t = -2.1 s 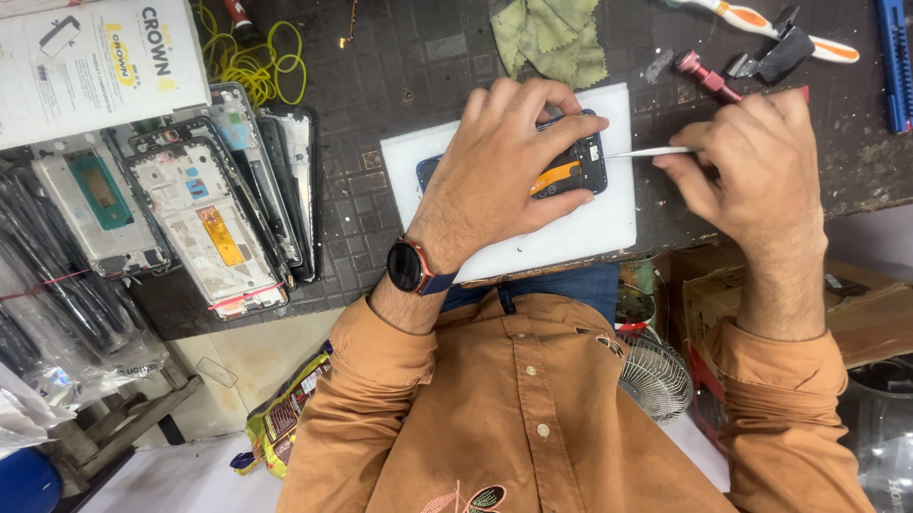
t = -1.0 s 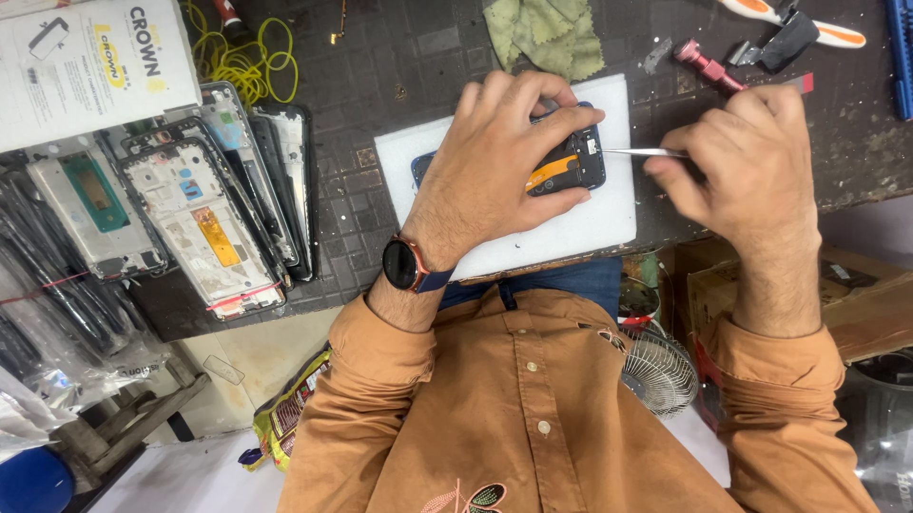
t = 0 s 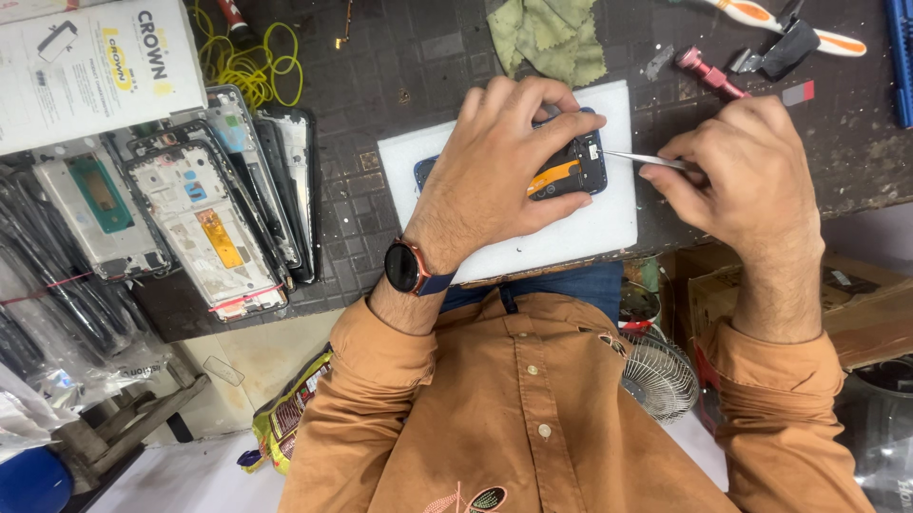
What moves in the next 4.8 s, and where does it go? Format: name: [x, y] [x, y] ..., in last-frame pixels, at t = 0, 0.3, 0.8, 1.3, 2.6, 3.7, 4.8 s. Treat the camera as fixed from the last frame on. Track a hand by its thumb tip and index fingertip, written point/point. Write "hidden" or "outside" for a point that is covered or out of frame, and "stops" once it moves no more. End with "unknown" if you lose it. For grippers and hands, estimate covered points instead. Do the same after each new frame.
silver metal tweezers: [671, 164] [674, 165] [666, 161] [648, 155] [629, 204] [718, 223] [765, 183]
left hand: [584, 201]/[595, 123] [582, 201]/[594, 124] [582, 201]/[593, 123] [582, 200]/[592, 123] [576, 198]/[569, 194] [475, 160]/[448, 187] [527, 121]/[522, 108]
right hand: [646, 171]/[675, 156] [642, 173]/[673, 155] [645, 171]/[673, 157] [649, 167]/[672, 155] [628, 216]/[642, 203] [716, 221]/[738, 212] [793, 210]/[801, 212]

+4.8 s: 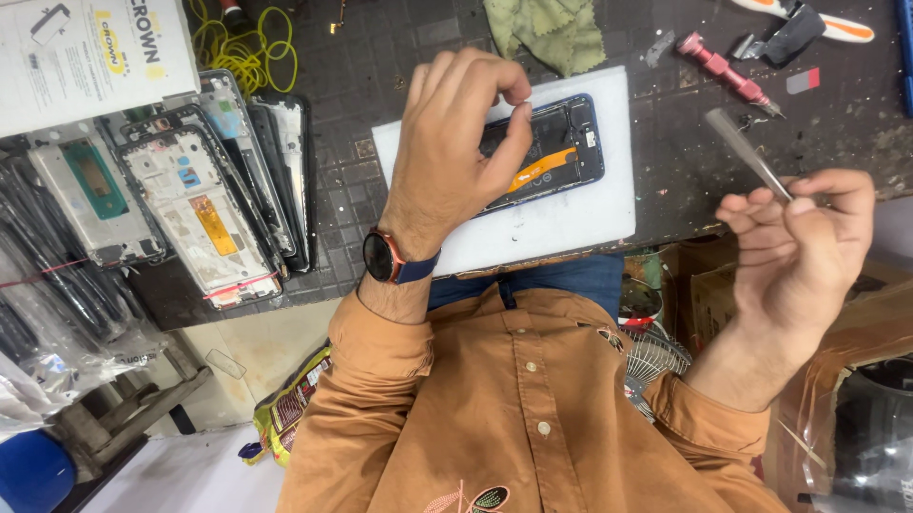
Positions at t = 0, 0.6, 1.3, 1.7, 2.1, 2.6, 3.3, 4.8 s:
silver metal tweezers: [766, 174] [737, 156] [704, 169] [703, 173] [706, 177] [432, 286] [482, 264] [706, 145]
left hand: [521, 109]/[516, 94] [525, 123]/[526, 112] [556, 173]/[541, 125] [560, 171]/[540, 134] [563, 172]/[544, 132] [561, 168]/[539, 132] stops
right hand: [794, 201]/[803, 203] [670, 165]/[696, 157] [649, 170]/[671, 169] [643, 166]/[667, 168] [643, 171]/[661, 175] [408, 298]/[413, 234] [474, 283]/[463, 247] [641, 157]/[664, 155]

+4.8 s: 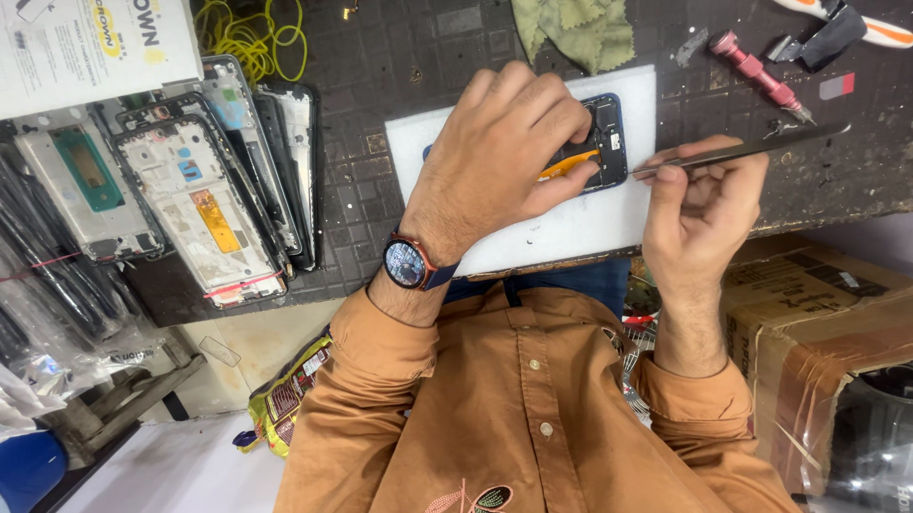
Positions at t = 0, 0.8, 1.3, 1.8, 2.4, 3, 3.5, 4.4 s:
silver metal tweezers: [739, 151] [683, 94] [667, 94] [685, 89] [711, 157] [651, 194] [633, 178] [673, 196]
right hand: [669, 161]/[694, 160] [653, 133]/[657, 145] [642, 145]/[644, 151] [645, 141]/[644, 138] [695, 157]/[682, 155] [623, 192]/[638, 196] [625, 187]/[641, 191] [669, 194]/[668, 199]

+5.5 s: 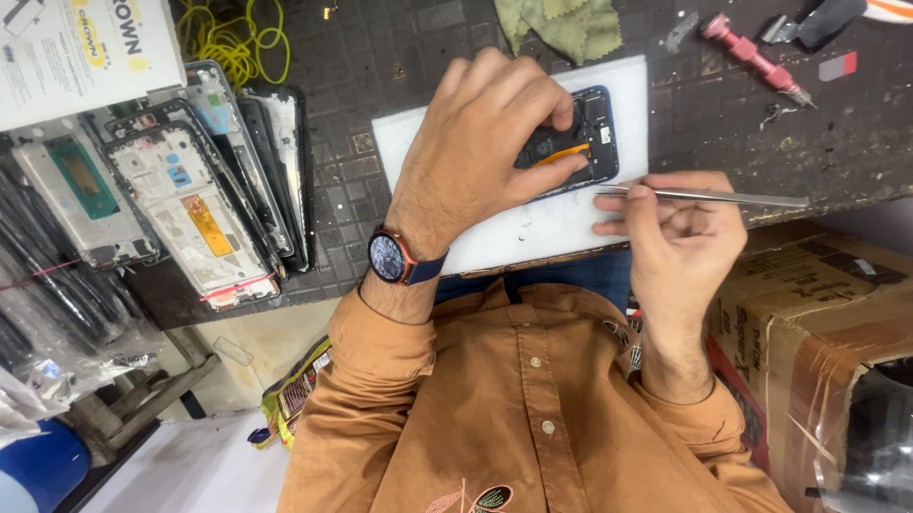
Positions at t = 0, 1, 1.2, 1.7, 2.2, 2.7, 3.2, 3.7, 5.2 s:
silver metal tweezers: [699, 195] [696, 201] [693, 204] [695, 204] [693, 205] [689, 211] [686, 210] [687, 204] [678, 211]
left hand: [580, 163]/[555, 123] [582, 163]/[559, 122] [582, 162]/[557, 121] [578, 164]/[556, 119] [582, 162]/[556, 121] [576, 163]/[553, 121] [574, 161]/[556, 126] [566, 184]/[565, 157] [570, 185]/[575, 177]
right hand: [640, 184]/[654, 177] [635, 184]/[645, 178] [635, 187]/[650, 182] [638, 185]/[653, 181] [631, 184]/[653, 186] [620, 185]/[645, 191] [614, 186]/[638, 191] [618, 183]/[638, 182] [616, 205]/[639, 180]

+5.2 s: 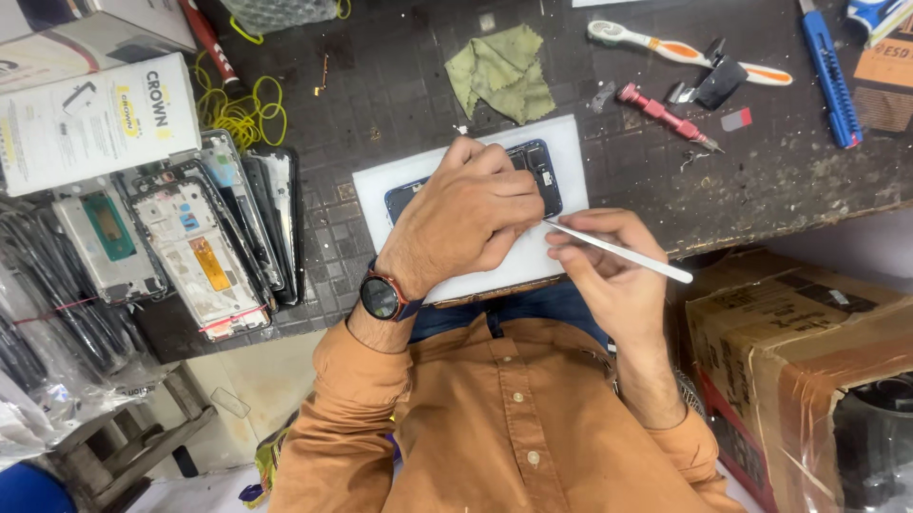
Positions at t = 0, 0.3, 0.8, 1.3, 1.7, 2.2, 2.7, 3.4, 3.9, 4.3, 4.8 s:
silver metal tweezers: [616, 249] [607, 251] [587, 235] [575, 226] [585, 248] [579, 263] [578, 271] [562, 249] [559, 249] [570, 269] [566, 271]
left hand: [520, 231]/[523, 224] [529, 230]/[528, 225] [524, 225]/[529, 221] [490, 216]/[521, 202] stops
right hand: [565, 247]/[581, 225] [613, 262]/[636, 249] [594, 242]/[599, 227] [594, 234]/[585, 217] [578, 251]/[588, 243] [561, 259]/[583, 247] [553, 258]/[576, 254] [558, 254]/[569, 253] [557, 258]/[570, 254] [551, 259]/[569, 256] [550, 262]/[571, 254]

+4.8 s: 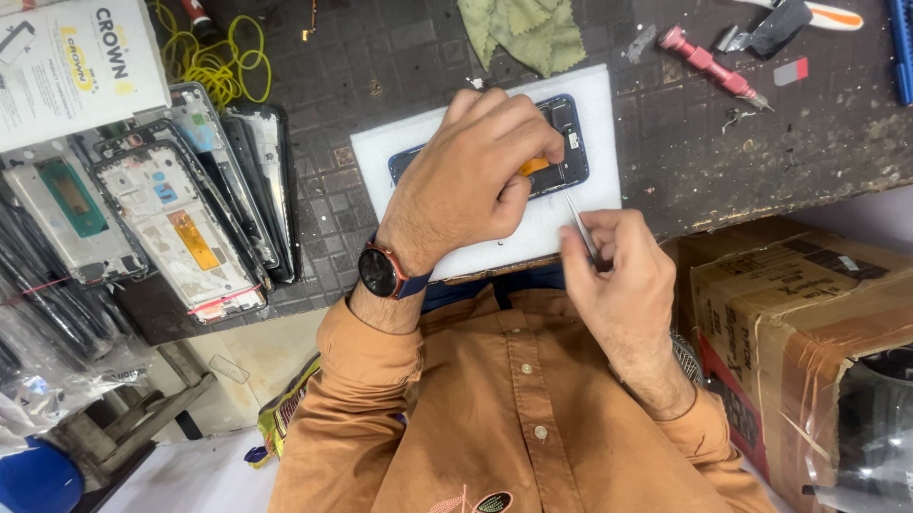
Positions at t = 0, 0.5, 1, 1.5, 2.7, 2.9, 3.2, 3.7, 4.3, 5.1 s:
silver metal tweezers: [586, 239] [579, 238] [579, 211] [594, 226] [597, 233] [593, 226] [595, 232] [595, 233] [575, 210] [581, 218]
left hand: [506, 176]/[547, 160] [505, 177]/[546, 158] [503, 174]/[545, 157] [505, 176]/[545, 159] [505, 178]/[546, 161] [505, 178]/[545, 161] [506, 181]/[545, 161] [504, 180]/[545, 161] [518, 190]/[550, 169] [547, 204]/[545, 201]
right hand: [568, 229]/[592, 220] [561, 228]/[583, 222] [577, 222]/[587, 211] [579, 214]/[596, 213] [573, 220]/[596, 218] [575, 217]/[594, 221] [572, 221]/[595, 217] [573, 219]/[600, 215] [586, 215]/[593, 213] [586, 225]/[596, 223]

